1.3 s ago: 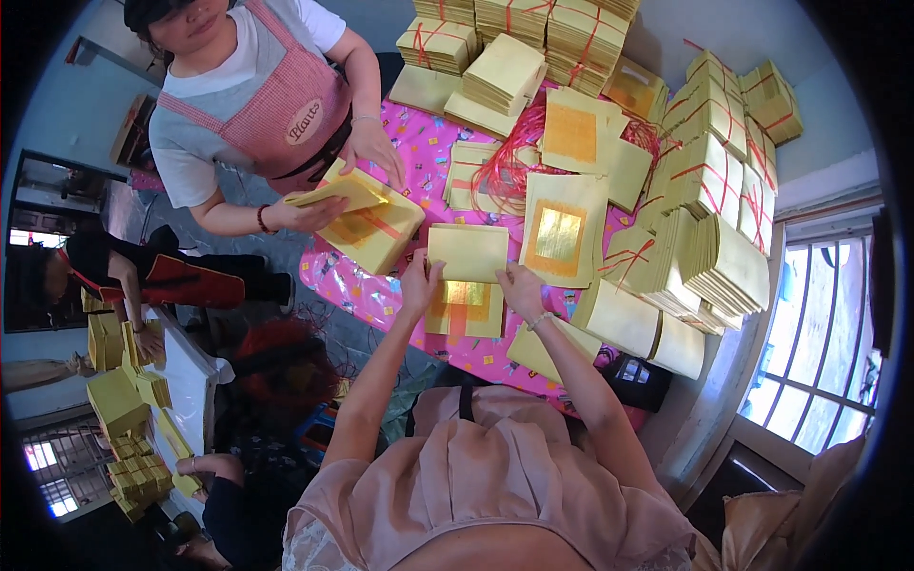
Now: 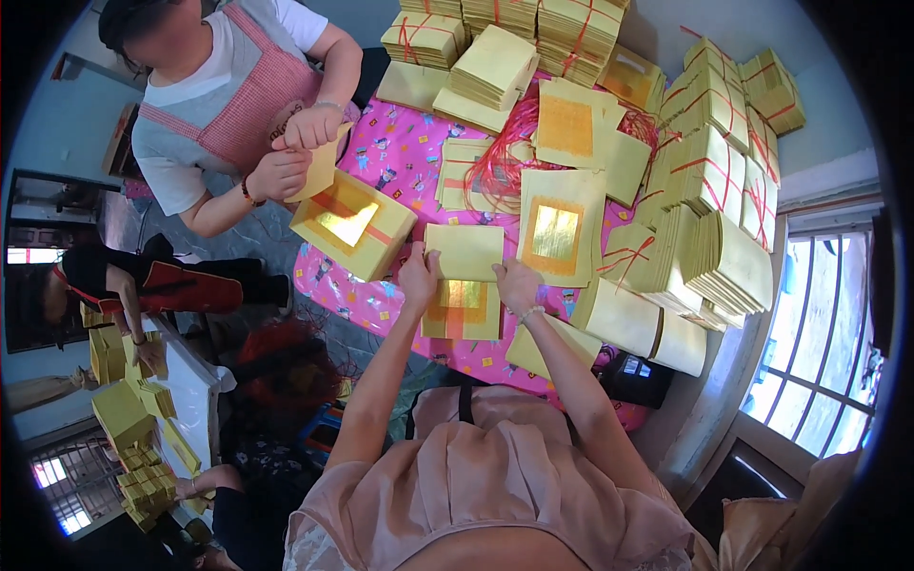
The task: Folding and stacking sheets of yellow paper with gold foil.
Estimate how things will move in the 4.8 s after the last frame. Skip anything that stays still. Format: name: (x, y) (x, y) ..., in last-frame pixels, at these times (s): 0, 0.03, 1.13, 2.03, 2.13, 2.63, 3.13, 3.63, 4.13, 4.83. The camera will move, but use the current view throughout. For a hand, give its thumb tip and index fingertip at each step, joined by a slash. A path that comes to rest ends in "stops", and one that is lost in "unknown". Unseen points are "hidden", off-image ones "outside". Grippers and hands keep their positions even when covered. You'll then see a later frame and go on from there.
left hand: (435, 252)/(424, 248) (435, 252)/(424, 248) (437, 251)/(425, 247) (458, 268)/(444, 254) (460, 272)/(446, 258) (463, 272)/(449, 261) (465, 279)/(450, 266) (464, 278)/(451, 265) (466, 277)/(453, 264) (435, 273)/(434, 270)
right hand: (494, 265)/(505, 273) (494, 265)/(505, 272) (493, 264)/(504, 272) (494, 261)/(507, 269) (494, 261)/(507, 270) (475, 273)/(486, 265) (474, 279)/(486, 271) (490, 280)/(503, 274) (478, 275)/(485, 267) (478, 277)/(485, 268)

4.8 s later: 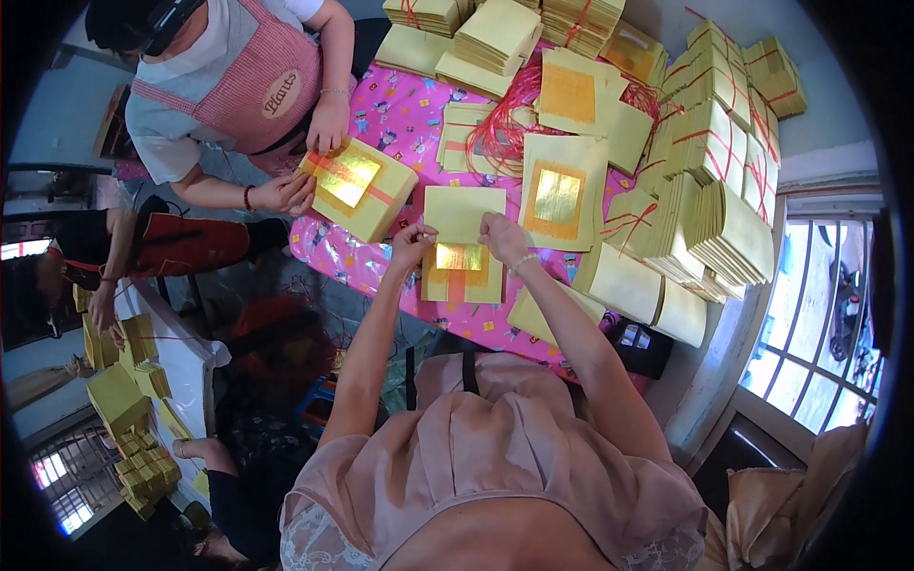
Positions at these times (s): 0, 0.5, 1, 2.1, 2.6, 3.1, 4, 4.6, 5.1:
folded yellow paper sheet: (464, 216) (462, 216) (459, 211) (482, 225) (547, 309) (550, 304) (553, 309) (562, 311) (562, 311)
left hand: (436, 237)/(435, 233) (432, 239)/(428, 236) (431, 235)/(420, 232) (444, 241)/(430, 221) (513, 309)/(514, 291) (518, 307)/(518, 283) (464, 304)/(469, 280) (456, 303)/(463, 272) (455, 300)/(457, 278)
right hand: (480, 241)/(487, 232) (472, 242)/(488, 229) (476, 244)/(485, 229) (523, 260)/(542, 240) (576, 339)/(586, 330) (579, 329)/(594, 320) (556, 319)/(561, 308) (491, 300)/(490, 283) (490, 302)/(490, 284)

